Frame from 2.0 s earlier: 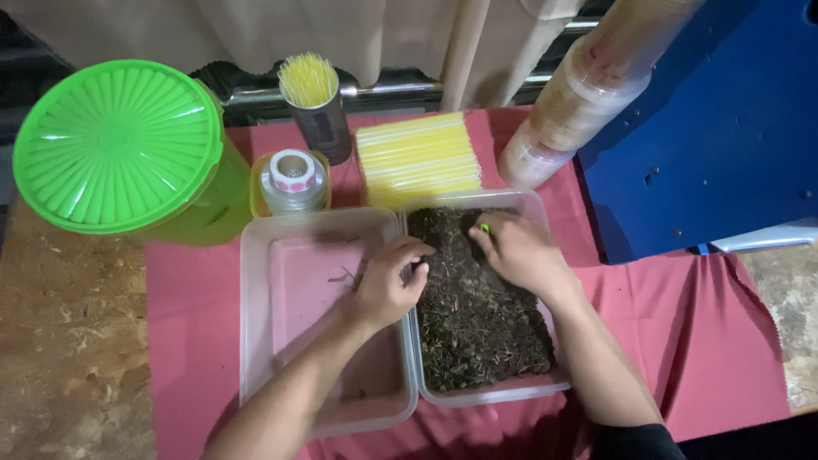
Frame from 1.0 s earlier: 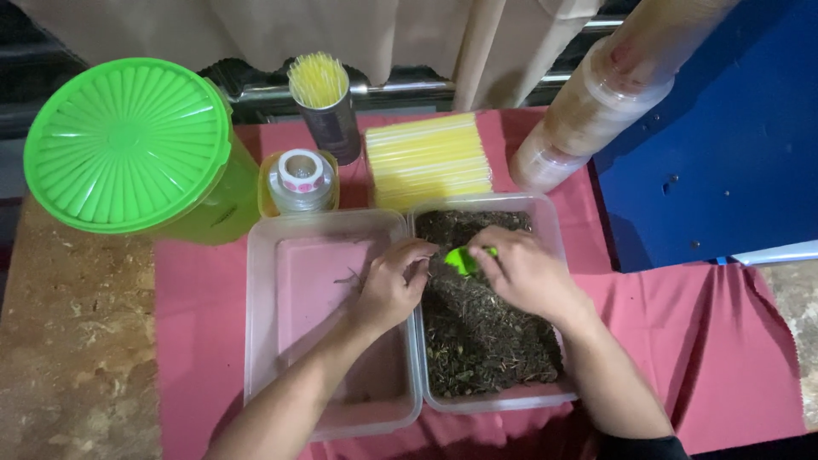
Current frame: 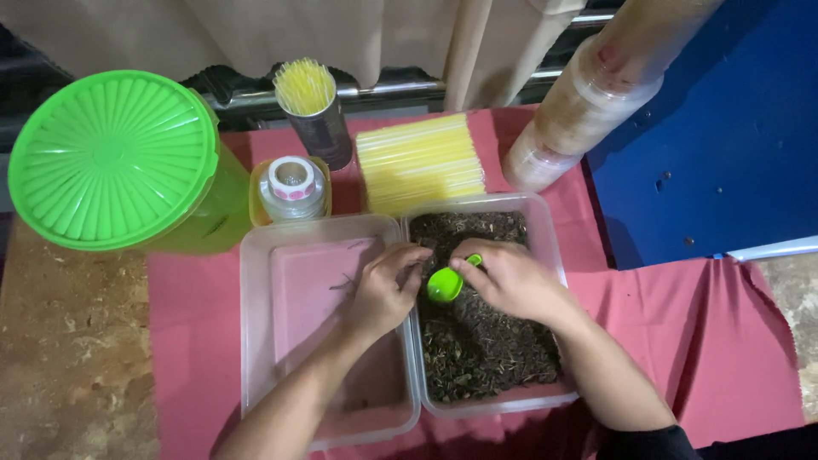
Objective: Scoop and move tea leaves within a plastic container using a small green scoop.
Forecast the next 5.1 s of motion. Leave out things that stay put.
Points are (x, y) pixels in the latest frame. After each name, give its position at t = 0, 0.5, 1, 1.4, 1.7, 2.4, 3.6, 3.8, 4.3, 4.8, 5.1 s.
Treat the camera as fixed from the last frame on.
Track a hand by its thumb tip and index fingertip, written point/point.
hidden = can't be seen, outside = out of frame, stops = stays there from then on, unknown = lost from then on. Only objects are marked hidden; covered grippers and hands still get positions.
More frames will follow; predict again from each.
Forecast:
small green plastic scoop: (449, 281) (457, 298) (470, 254) (466, 247) (459, 243) (455, 258) (486, 288) (470, 295) (457, 284) stops
left hand: (419, 264)/(430, 250) (421, 265)/(430, 257) (417, 263)/(432, 255) (407, 255)/(417, 259) (415, 258)/(418, 248) (376, 289)/(366, 277) (413, 252)/(406, 248) (416, 254)/(409, 247) (425, 276)/(426, 269) (424, 282)/(425, 280) (429, 290)/(431, 283)
right hand: (457, 256)/(450, 266) (462, 273)/(461, 283) (474, 241)/(474, 239) (480, 232)/(474, 235) (481, 228)/(471, 233) (470, 248)/(465, 248) (476, 259)/(482, 263) (459, 262)/(467, 265) (451, 252)/(453, 266) (454, 243)/(458, 251) (451, 248)/(457, 259)

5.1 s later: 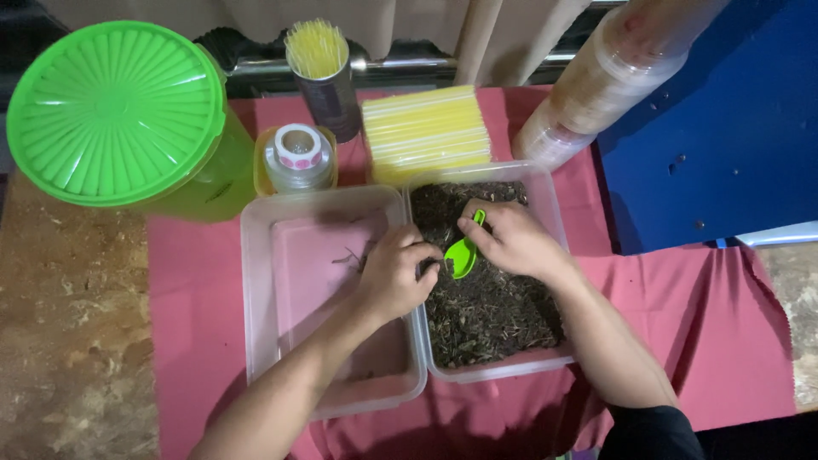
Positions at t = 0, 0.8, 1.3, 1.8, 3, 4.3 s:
small green plastic scoop: (464, 252) (464, 241) (467, 239) (467, 237) (498, 208) (472, 240)
left hand: (436, 264)/(439, 257) (438, 262)/(442, 259) (442, 262)/(445, 251) (438, 252)/(441, 249) (440, 242)/(430, 245) (433, 236)/(427, 240)
right hand: (462, 221)/(467, 232) (470, 207)/(469, 219) (472, 205)/(471, 216) (477, 202)/(477, 211) (490, 219)/(496, 227) (479, 213)/(476, 226)

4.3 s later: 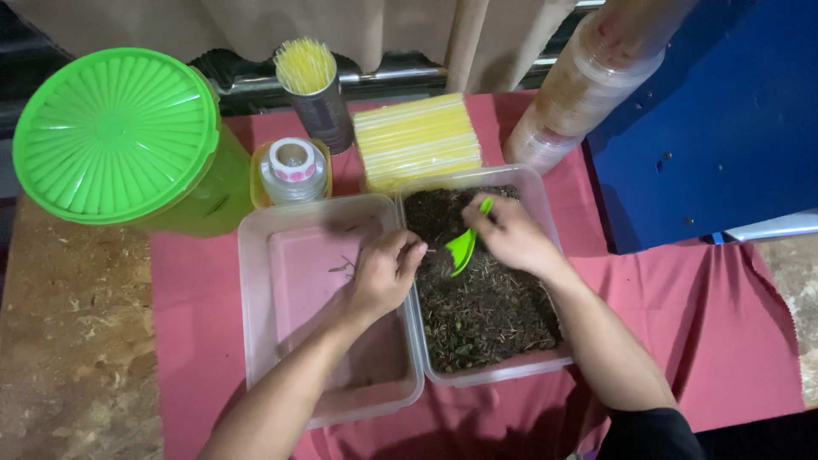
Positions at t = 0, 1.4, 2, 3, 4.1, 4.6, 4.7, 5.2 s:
small green plastic scoop: (464, 245) (456, 233) (458, 240) (459, 238) (455, 245) (460, 214) (459, 215) (454, 219)
left hand: (424, 242)/(420, 247) (410, 243)/(408, 241) (406, 264)/(403, 251) (429, 252)/(432, 241) (427, 258)/(419, 254) (418, 245)/(418, 248) (418, 242)/(416, 244) (402, 237)/(392, 247)
right hand: (469, 219)/(468, 231) (468, 214)/(470, 220) (463, 220)/(466, 223) (473, 207)/(471, 216) (460, 220)/(461, 224) (472, 215)/(467, 213) stops

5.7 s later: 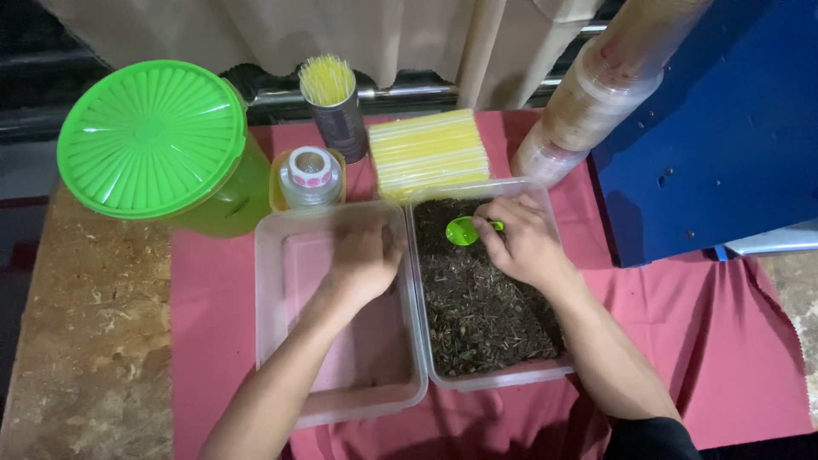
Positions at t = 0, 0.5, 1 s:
small green plastic scoop: (465, 230) (448, 240) (448, 246)
right hand: (476, 222)/(474, 220) (446, 227)/(443, 228) (434, 236)/(433, 246)

